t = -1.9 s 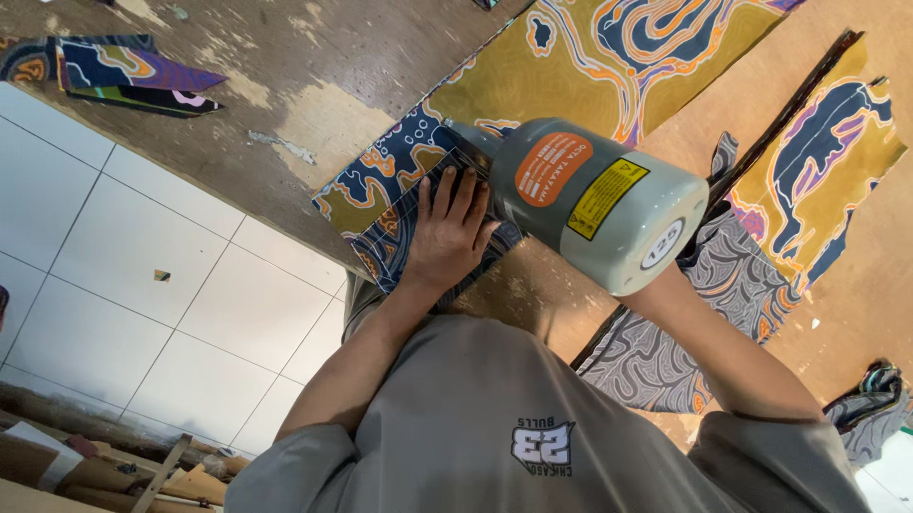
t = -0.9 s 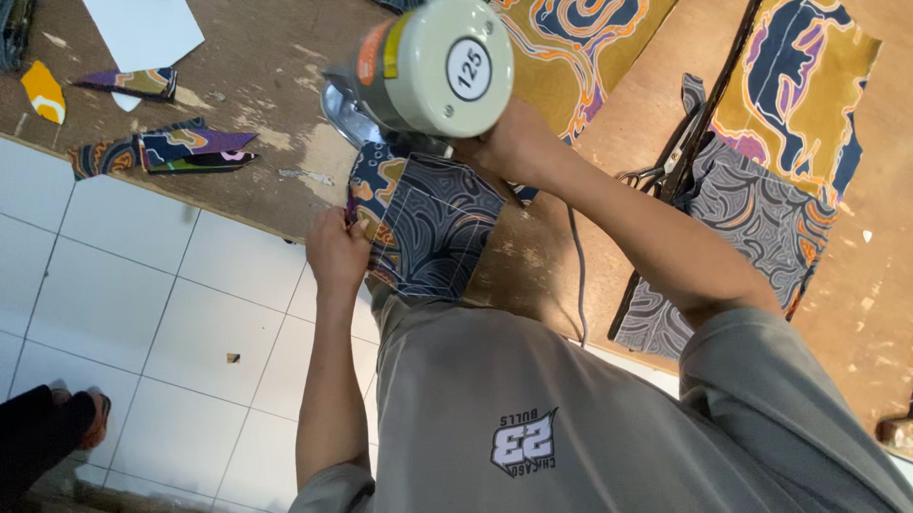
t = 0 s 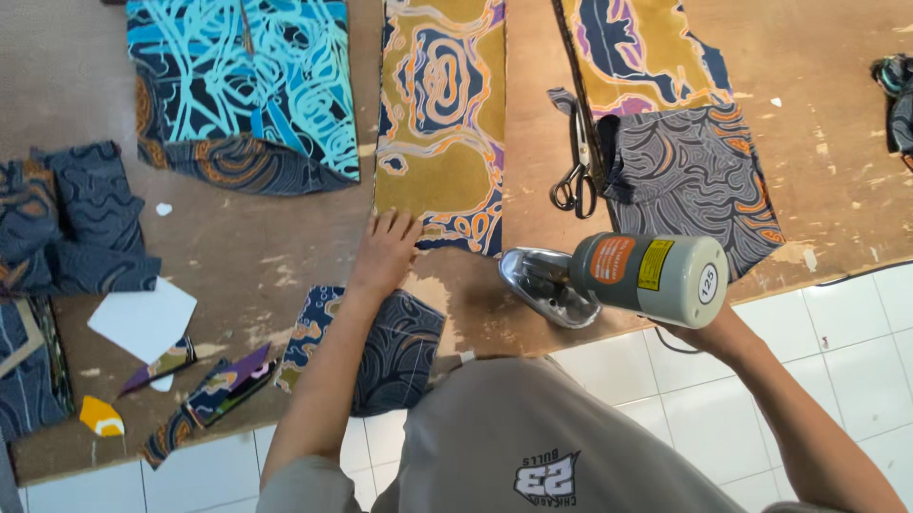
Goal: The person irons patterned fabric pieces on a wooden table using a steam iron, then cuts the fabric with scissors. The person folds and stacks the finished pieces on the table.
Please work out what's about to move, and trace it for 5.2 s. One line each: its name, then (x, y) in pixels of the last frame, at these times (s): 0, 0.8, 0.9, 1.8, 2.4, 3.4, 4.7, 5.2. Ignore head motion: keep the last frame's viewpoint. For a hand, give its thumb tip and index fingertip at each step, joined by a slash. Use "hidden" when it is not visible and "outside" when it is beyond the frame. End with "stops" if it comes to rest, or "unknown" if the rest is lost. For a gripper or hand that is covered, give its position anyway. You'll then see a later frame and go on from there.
grey electric fabric cutter with chrome base: (621, 278) (617, 304) (616, 305) (629, 262) (637, 267) (615, 273) (581, 241) (563, 234)
grey patterned pocket-shaped fabric stack: (374, 349) (374, 349) (374, 349) (391, 347) (442, 196) (466, 205) stops
long mustard and turquoise fabric stack: (442, 114) outside outside (425, 44) stops
left hand: (413, 253)/(416, 227) outside outside (416, 298)/(418, 280) (410, 183)/(398, 160) (496, 272)/(498, 261) (499, 278)/(500, 256) (474, 260)/(453, 243)
right hand: (650, 315)/(644, 297) (653, 341)/(656, 316) (656, 339)/(659, 311) (664, 298)/(659, 278) (669, 304)/(661, 284) (653, 320)/(639, 304) (613, 273)/(594, 266) (593, 271)/(575, 257)

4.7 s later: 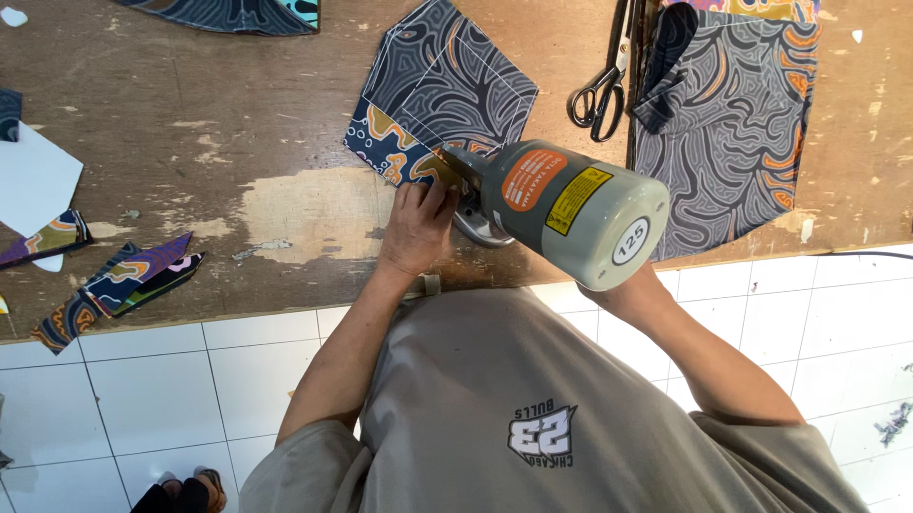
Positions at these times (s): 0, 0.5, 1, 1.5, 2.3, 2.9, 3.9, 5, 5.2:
grey electric fabric cutter with chrome base: (556, 202) (537, 187) (518, 167) (493, 139) (407, 73) (440, 152) (518, 168) (540, 259) (564, 266)
grey patterned pocket-shaped fabric stack: (442, 97) (440, 96) (438, 88) (422, 66) (438, 146) (395, 46) stops
bunch of small colourful fabric scraps: (126, 285) (126, 285) (126, 285) (126, 285) (126, 285) outside outside outside (63, 188)
left hand: (447, 214)/(454, 188) (423, 181)/(401, 154) (415, 172)/(371, 136) (412, 170)/(367, 136) (416, 172)/(371, 138) (101, 257)/(75, 259) (4, 201)/outside (10, 199)/outside (28, 169)/outside
right hand: (577, 253)/(559, 238) (554, 245)/(540, 221) (535, 224)/(518, 202) (513, 196)/(493, 180) (443, 143)/(432, 125) (456, 219)/(444, 197) (514, 224)/(518, 200) (572, 291)/(575, 281) (580, 301)/(592, 287)

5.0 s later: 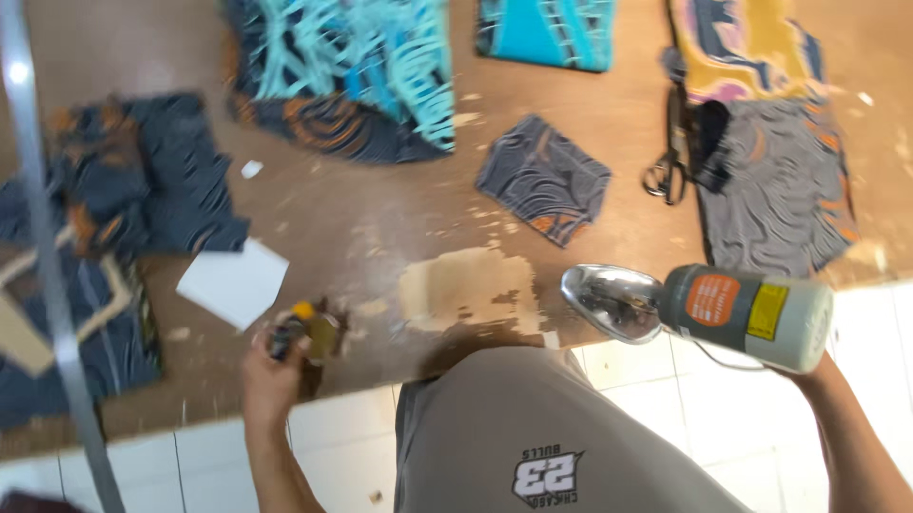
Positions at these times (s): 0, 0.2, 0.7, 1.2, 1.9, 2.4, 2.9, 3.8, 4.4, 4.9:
grey electric fabric cutter with chrome base: (706, 306) (731, 309) (758, 275) (757, 328) (728, 315) (762, 283) (778, 267) (796, 281) stops
long mustard and turquoise fabric stack: (545, 31) (545, 31) (545, 31) (545, 31) (545, 31) (545, 31) (545, 31) outside outside outside
bunch of small colourful fabric scraps: (308, 332) (346, 320) stops
dark grey and orange fabric remnants: (143, 174) (143, 174) (162, 178) (264, 118) outside (398, 121) (392, 109) (399, 122) (397, 125) (390, 120)
left hand: (309, 339)/(278, 320) (315, 313)/(272, 287) (158, 215)/(138, 227) (244, 90)/(213, 54) outside (355, 182)/(349, 180) (359, 176)/(345, 170) (368, 186)/(370, 198) (367, 185)/(368, 193) (357, 184)/(356, 199)
right hand: (744, 329)/(745, 319) (757, 335)/(765, 321) (736, 322)/(745, 281) (766, 358)/(780, 328) (759, 355)/(760, 345) (767, 313)/(784, 304) (772, 325)/(820, 318) outside outside (598, 50)/(618, 41)

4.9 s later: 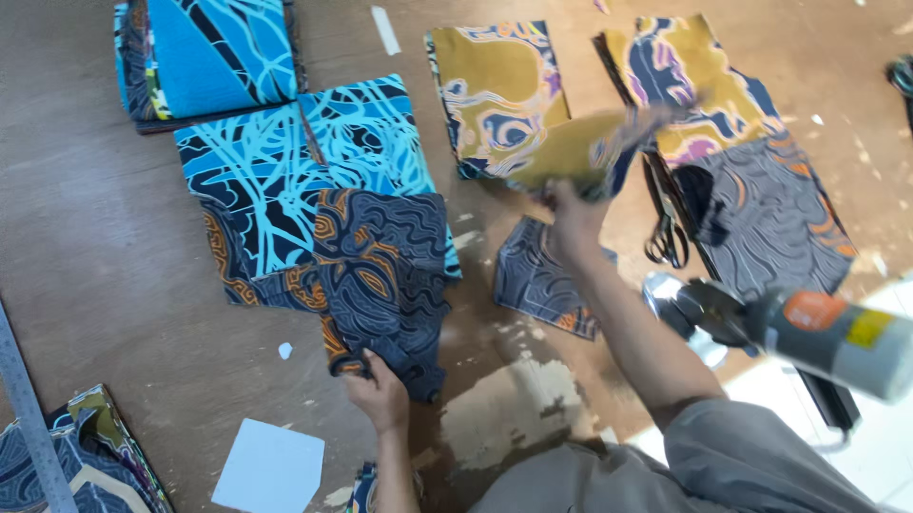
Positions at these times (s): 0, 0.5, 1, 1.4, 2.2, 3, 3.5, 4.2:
long mustard and turquoise fabric stack: (521, 121) (550, 208) (550, 208) (550, 208) (550, 208) (570, 211) (589, 191) hidden
dark grey and orange fabric remnants: (382, 285) (384, 357) (381, 377) (453, 316) (544, 102) (550, 105) (550, 105) hidden
left hand: (368, 355)/(371, 367) (351, 413)/(346, 391) (358, 442)/(345, 430) (427, 378)/(406, 359) (542, 158)/(536, 150) (491, 229)/(494, 207) (480, 241)/(486, 218) (482, 248)/(484, 222)
right hand: (555, 179)/(570, 165) (472, 377)/(475, 379) (422, 313)/(426, 292) (496, 237)/(500, 226) (566, 23)/(573, 13) (567, 328)/(549, 293) (596, 281)/(583, 261) unknown

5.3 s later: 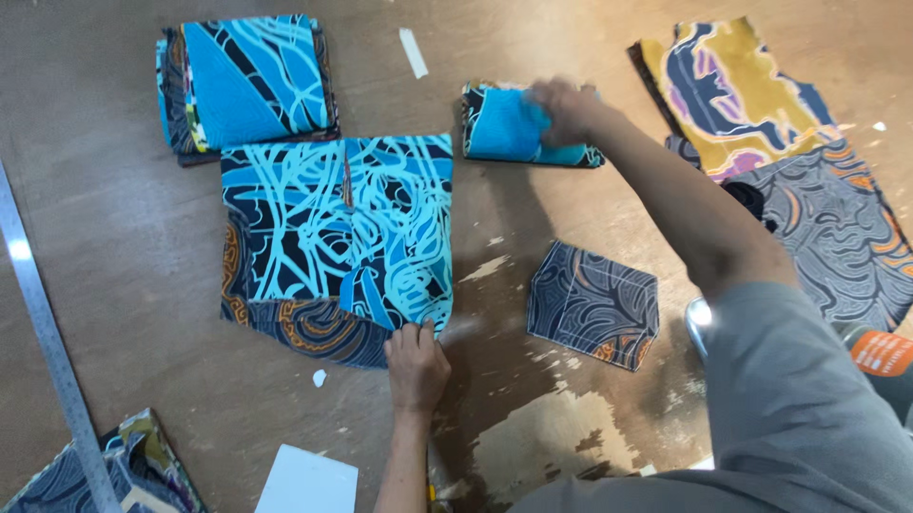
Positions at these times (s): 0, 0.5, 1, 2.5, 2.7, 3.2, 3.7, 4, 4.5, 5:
grey electric fabric cutter with chrome base: (877, 359) (877, 359) hidden outside outside outside outside stops
grey patterned pocket-shaped fabric stack: (593, 304) (593, 304) (593, 304) (579, 292) (556, 311) (536, 345) (554, 362) (570, 358) (554, 360) (548, 356)
long mustard and turquoise fabric stack: (531, 125) (519, 71) (343, 43) hidden hidden hidden (306, 66) stops
large grey and mustard fabric panel stack: (785, 171) (785, 171) (785, 171) (785, 171) (785, 171) (785, 171) (736, 197) (724, 198) (752, 211) (708, 209)
left hand: (434, 337)/(430, 318) (433, 337)/(429, 319) (448, 340)/(443, 324) (532, 309)/(504, 297) (504, 326)/(477, 326) (481, 386)/(461, 386) (512, 416)/(495, 419) (526, 411)/(514, 414) stops
right hand: (545, 140)/(525, 99) (543, 76)/(528, 47) (318, 66)/(311, 59) (880, 472)/(891, 454) (881, 439)/(887, 417) (897, 397)/(883, 370) (777, 197)/(766, 176) (756, 203)/(735, 178) (777, 98)/(766, 88) (712, 37)/(720, 13)

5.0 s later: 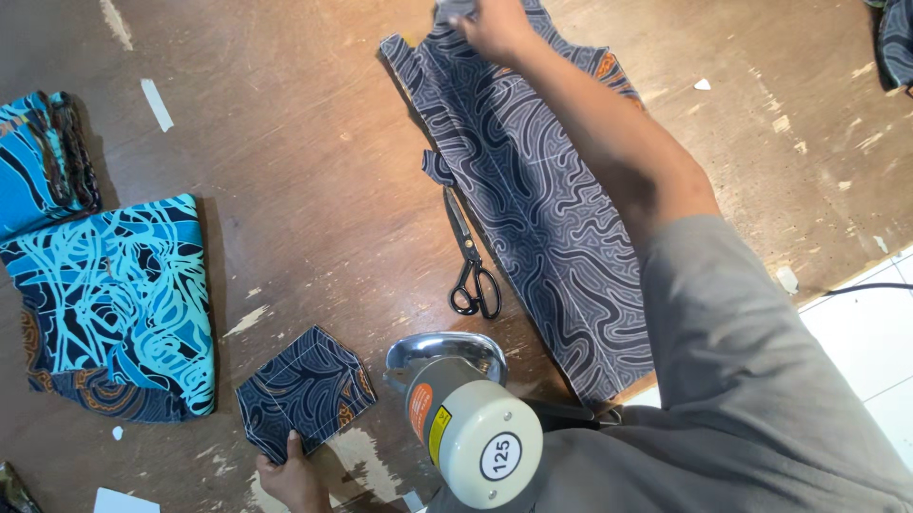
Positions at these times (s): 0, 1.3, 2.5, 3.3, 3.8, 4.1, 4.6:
grey patterned pocket-shaped fabric stack: (305, 392) (316, 376) (308, 399) (301, 411) stops
large grey and mustard fabric panel stack: (535, 207) (579, 199) stops
black tailor's scissors: (471, 268) (471, 268) (519, 227) (448, 476) (422, 474) (425, 476) (422, 466)
left hand: (293, 436)/(285, 439) (291, 412)/(288, 412) (313, 432)/(311, 424) (334, 445)/(306, 429) (343, 459)/(339, 448) stops
right hand: (458, 29)/outside (536, 297)/(531, 286) (534, 221)/(540, 231) (464, 510)/(485, 494) (430, 500)/(462, 491) (430, 502)/(460, 493) (432, 492)/(453, 485)

